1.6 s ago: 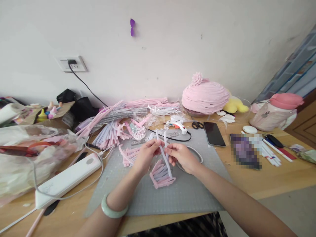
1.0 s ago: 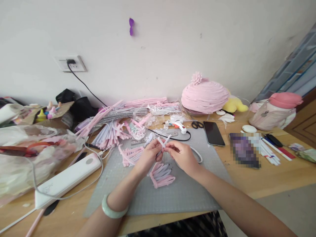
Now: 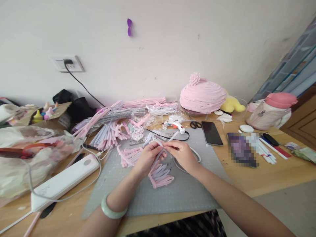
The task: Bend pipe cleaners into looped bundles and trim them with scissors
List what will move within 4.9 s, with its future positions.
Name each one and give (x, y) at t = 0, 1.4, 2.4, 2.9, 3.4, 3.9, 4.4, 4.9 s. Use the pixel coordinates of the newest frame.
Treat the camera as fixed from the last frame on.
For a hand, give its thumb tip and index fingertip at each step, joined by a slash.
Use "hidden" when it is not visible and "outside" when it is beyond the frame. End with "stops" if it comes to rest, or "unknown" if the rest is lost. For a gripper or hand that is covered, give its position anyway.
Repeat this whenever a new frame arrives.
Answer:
lavender pipe cleaner bundle with pink tie: (163, 145) (164, 145) (163, 147) (167, 148) (169, 144) (171, 145) (174, 142) (176, 143)
left hand: (166, 147)/(166, 148) (164, 143)/(162, 151) (168, 152)/(166, 154) (171, 156)/(172, 157) (172, 150)/(170, 157) (170, 149)/(162, 160) (169, 148)/(167, 157) (168, 151)/(164, 161)
right hand: (165, 147)/(161, 146) (164, 148)/(162, 147) (166, 144)/(163, 146) (165, 145)/(166, 151) (175, 133)/(173, 139) (176, 132)/(174, 137) (179, 130)/(179, 134) (181, 128)/(181, 133)

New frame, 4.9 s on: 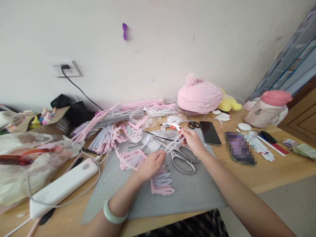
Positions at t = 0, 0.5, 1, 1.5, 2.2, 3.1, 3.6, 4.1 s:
lavender pipe cleaner bundle with pink tie: (174, 144) (164, 141) (158, 136) (158, 146) (158, 145) (153, 147) (157, 147) (158, 149)
left hand: (166, 152)/(163, 162) (152, 139)/(149, 149) (143, 136)/(139, 145) (151, 141)/(146, 151) (146, 140)/(139, 147) (147, 142)/(139, 149) (150, 142)/(142, 149) (152, 143)/(147, 151)
right hand: (179, 128)/(179, 134) (176, 136)/(176, 136) (176, 132)/(172, 135) (168, 143)/(164, 149) (165, 147)/(162, 154) (160, 162)/(159, 136) (159, 150)/(158, 151) (160, 151)/(163, 148)

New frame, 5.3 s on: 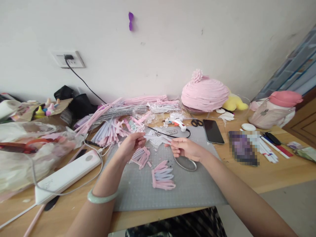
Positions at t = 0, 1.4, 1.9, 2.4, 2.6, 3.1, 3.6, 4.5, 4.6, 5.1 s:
lavender pipe cleaner bundle with pink tie: (158, 139) (165, 141) (168, 141) (170, 141) (171, 142) (166, 142) (169, 140) (171, 142) (171, 141) (165, 141)
pink and lavender looped pipe cleaner piece: (162, 176) (162, 176) (155, 184) (153, 182) stops
left hand: (146, 134)/(138, 140) (166, 140)/(168, 146) (168, 140)/(165, 148) (172, 145)/(170, 157) (171, 144)/(168, 155) (168, 140)/(167, 149) (173, 146)/(171, 157) (173, 146)/(169, 158) (170, 144)/(170, 153) (163, 141)/(163, 145)
right hand: (170, 143)/(169, 148) (170, 136)/(169, 139) (172, 137)/(172, 141) (172, 136)/(173, 139) (175, 133)/(174, 137) (170, 139)/(170, 144) (170, 139)/(170, 144) (172, 138)/(173, 140) (173, 137)/(174, 139) (171, 143)/(169, 143)

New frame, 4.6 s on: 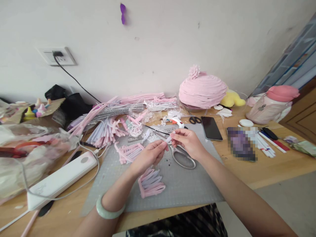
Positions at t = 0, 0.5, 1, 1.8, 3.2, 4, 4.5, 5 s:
lavender pipe cleaner bundle with pink tie: (168, 140) (163, 140) (166, 138) (166, 132) (155, 142) stops
left hand: (168, 143)/(168, 152) (161, 140)/(161, 144) (158, 139)/(155, 147) (154, 136)/(150, 144) (134, 131)/(131, 135) (134, 129)/(135, 132) (144, 132)/(140, 125) (140, 128)/(140, 128)
right hand: (170, 135)/(172, 138) (169, 142)/(167, 142) (179, 134)/(174, 137) (182, 128)/(180, 132) (167, 145)/(170, 149) stops

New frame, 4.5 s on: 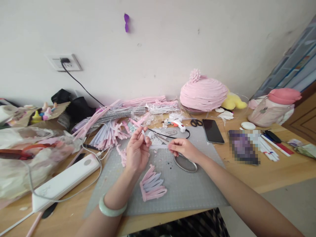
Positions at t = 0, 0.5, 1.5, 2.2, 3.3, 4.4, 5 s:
lavender pipe cleaner bundle with pink tie: (157, 145) (156, 146) (162, 145) (161, 153) (162, 150) (161, 139) (162, 140)
left hand: (146, 135)/(142, 128) (142, 130)/(142, 131) (144, 132)/(141, 138) (164, 142)/(162, 143) (163, 141)/(163, 145) (162, 140)/(162, 139) (159, 140)/(161, 146)
right hand: (167, 146)/(171, 151) (167, 148)/(171, 152) (174, 144)/(177, 148) (167, 147)/(168, 149) (163, 155)/(158, 155) (169, 145)/(168, 145) (170, 140)/(172, 140)

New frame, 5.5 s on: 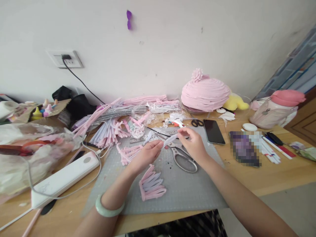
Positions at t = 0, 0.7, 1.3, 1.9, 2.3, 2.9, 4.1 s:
lavender pipe cleaner bundle with pink tie: (169, 140) (167, 149) (162, 160) (166, 152) (166, 146) (162, 146) (162, 146)
left hand: (166, 142)/(165, 150) (167, 147)/(166, 155) (167, 148)/(172, 166) (170, 154)/(164, 160) (164, 147)/(165, 152) (163, 141)/(161, 142) (161, 138)/(162, 139)
right hand: (179, 134)/(178, 132) (173, 149)/(167, 151) (174, 151)/(168, 153) (174, 148)/(169, 154) (170, 145)/(167, 149) (165, 148)/(159, 140) (163, 152)/(164, 157)

